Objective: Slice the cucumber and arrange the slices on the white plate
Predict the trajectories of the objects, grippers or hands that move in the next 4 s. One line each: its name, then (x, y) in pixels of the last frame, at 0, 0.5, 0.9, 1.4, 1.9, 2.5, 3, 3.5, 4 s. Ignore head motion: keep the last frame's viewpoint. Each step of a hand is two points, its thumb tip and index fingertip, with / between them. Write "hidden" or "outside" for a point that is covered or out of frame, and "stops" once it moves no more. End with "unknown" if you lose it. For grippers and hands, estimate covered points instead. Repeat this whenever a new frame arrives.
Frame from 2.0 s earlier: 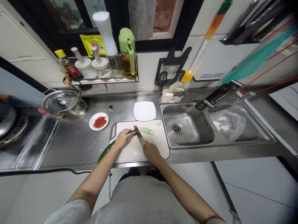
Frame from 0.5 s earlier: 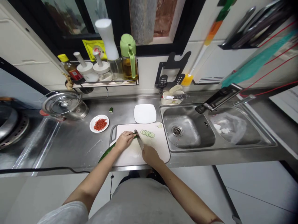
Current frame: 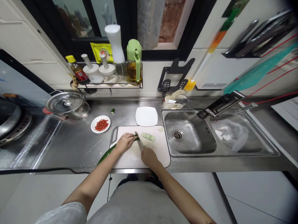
kitchen knife with black handle: (141, 146) (141, 146) (140, 147) (140, 147) (152, 147) (162, 153) (163, 155) (166, 152) (166, 150)
round cucumber slice: hidden hidden hidden hidden hidden (147, 146) (139, 148) stops
left hand: (135, 139)/(137, 138) (135, 139)/(137, 138) (134, 139)/(137, 138) (134, 139)/(137, 137) (133, 133)/(134, 129) (146, 145)/(147, 143) (135, 146)/(138, 147) (125, 146)/(124, 138) (118, 147)/(119, 139)
right hand: (143, 151)/(143, 150) (143, 152)/(142, 150) (142, 153)/(142, 151) (142, 153)/(141, 151) (157, 151)/(154, 147) (167, 155)/(164, 147) (171, 159)/(167, 150) (173, 158)/(170, 150) (170, 155)/(170, 149)

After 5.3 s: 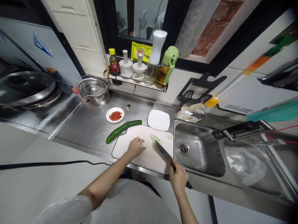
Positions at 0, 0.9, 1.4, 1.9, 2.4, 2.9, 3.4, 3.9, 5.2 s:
kitchen knife with black handle: (169, 159) (158, 157) (149, 155) (149, 155) (149, 155) (147, 154) (151, 159) (153, 163) (173, 159)
round cucumber slice: (144, 147) (140, 143) (139, 143) (139, 144) (139, 143) (140, 143) (140, 143) (138, 144) (125, 144)
left hand: (144, 146)/(144, 141) (138, 141)/(139, 140) (137, 142)/(138, 140) (137, 142)/(138, 140) (137, 142)/(139, 140) (137, 142)/(139, 140) (138, 143)/(138, 140) (135, 143)/(137, 141) (153, 143)/(154, 140)
right hand: (171, 164)/(171, 158) (161, 160)/(160, 160) (154, 161)/(153, 160) (153, 160)/(152, 159) (153, 161)/(151, 159) (153, 160)/(151, 159) (156, 166)/(153, 164) (159, 170)/(156, 168) (174, 164)/(174, 164)

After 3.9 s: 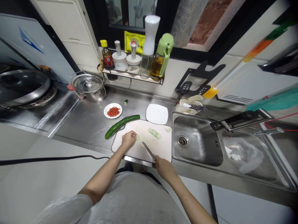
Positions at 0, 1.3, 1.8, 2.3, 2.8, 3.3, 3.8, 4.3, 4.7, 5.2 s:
kitchen knife with black handle: (152, 156) (172, 151) (178, 157) (170, 153) (148, 152) (143, 151) (142, 151) (141, 150) (142, 152) (146, 156)
round cucumber slice: (137, 138) (124, 138) (124, 138) hidden hidden hidden hidden hidden hidden hidden
left hand: (134, 137)/(136, 135) (152, 137)/(153, 134) (159, 136)/(160, 136) (138, 138)/(139, 137) (131, 136)/(133, 135) stops
right hand: (157, 161)/(155, 160) (172, 155)/(172, 155) (178, 161)/(178, 161) (171, 158)/(172, 157) (152, 157)/(151, 156) (147, 155)/(146, 154) (146, 155)/(145, 154) (145, 157)/(143, 154) (147, 159)/(145, 155) (151, 163)/(149, 161)

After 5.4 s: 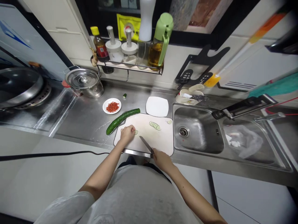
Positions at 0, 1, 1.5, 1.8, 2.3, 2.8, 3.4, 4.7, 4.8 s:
kitchen knife with black handle: (150, 149) (155, 147) (175, 146) (176, 147) (171, 146) (153, 148) (173, 151) (158, 135) (156, 133)
round cucumber slice: (136, 133) (129, 132) (126, 132) stops
round cucumber slice: hidden hidden hidden hidden (145, 135) (139, 135) (157, 131) hidden hidden
left hand: (133, 132)/(134, 131) (131, 130)/(131, 128) (159, 129)/(158, 127) (158, 129)/(160, 128) (145, 132)/(148, 133) (137, 131)/(139, 130) (155, 131)/(157, 130) (136, 115)/(138, 109) (136, 115)/(139, 110)
right hand: (155, 155)/(153, 153) (159, 152)/(158, 150) (176, 149)/(176, 147) (178, 151)/(178, 149) (173, 151)/(172, 149) (157, 153)/(156, 152) (177, 157)/(176, 154) (160, 138)/(159, 136) (158, 137)/(158, 135)

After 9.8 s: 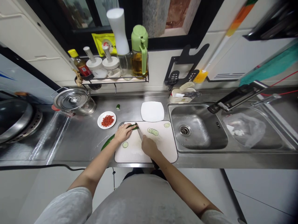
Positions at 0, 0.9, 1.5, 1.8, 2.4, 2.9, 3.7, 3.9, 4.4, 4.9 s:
kitchen knife with black handle: (142, 136) (141, 137) (140, 136) (141, 136) (155, 147) (162, 151) (174, 152) (175, 153) (175, 162) (179, 162)
round cucumber slice: hidden hidden hidden hidden hidden (150, 134) (156, 135) (153, 145) (152, 146) hidden
left hand: (131, 130)/(135, 126) (132, 130)/(136, 126) (131, 130)/(135, 126) (129, 126)/(131, 120) (141, 125)/(143, 123) (153, 133)/(151, 131) (156, 134)/(154, 133) (152, 143)/(152, 141) (167, 139)/(165, 138) (170, 125)/(171, 125)
right hand: (144, 141)/(142, 139) (143, 141)/(142, 139) (142, 141)/(141, 140) (143, 141)/(142, 140) (154, 148)/(154, 149) (162, 152)/(162, 153) (174, 154)/(174, 155) (175, 156)/(175, 156) (175, 163)/(175, 163) (181, 164)/(179, 164)

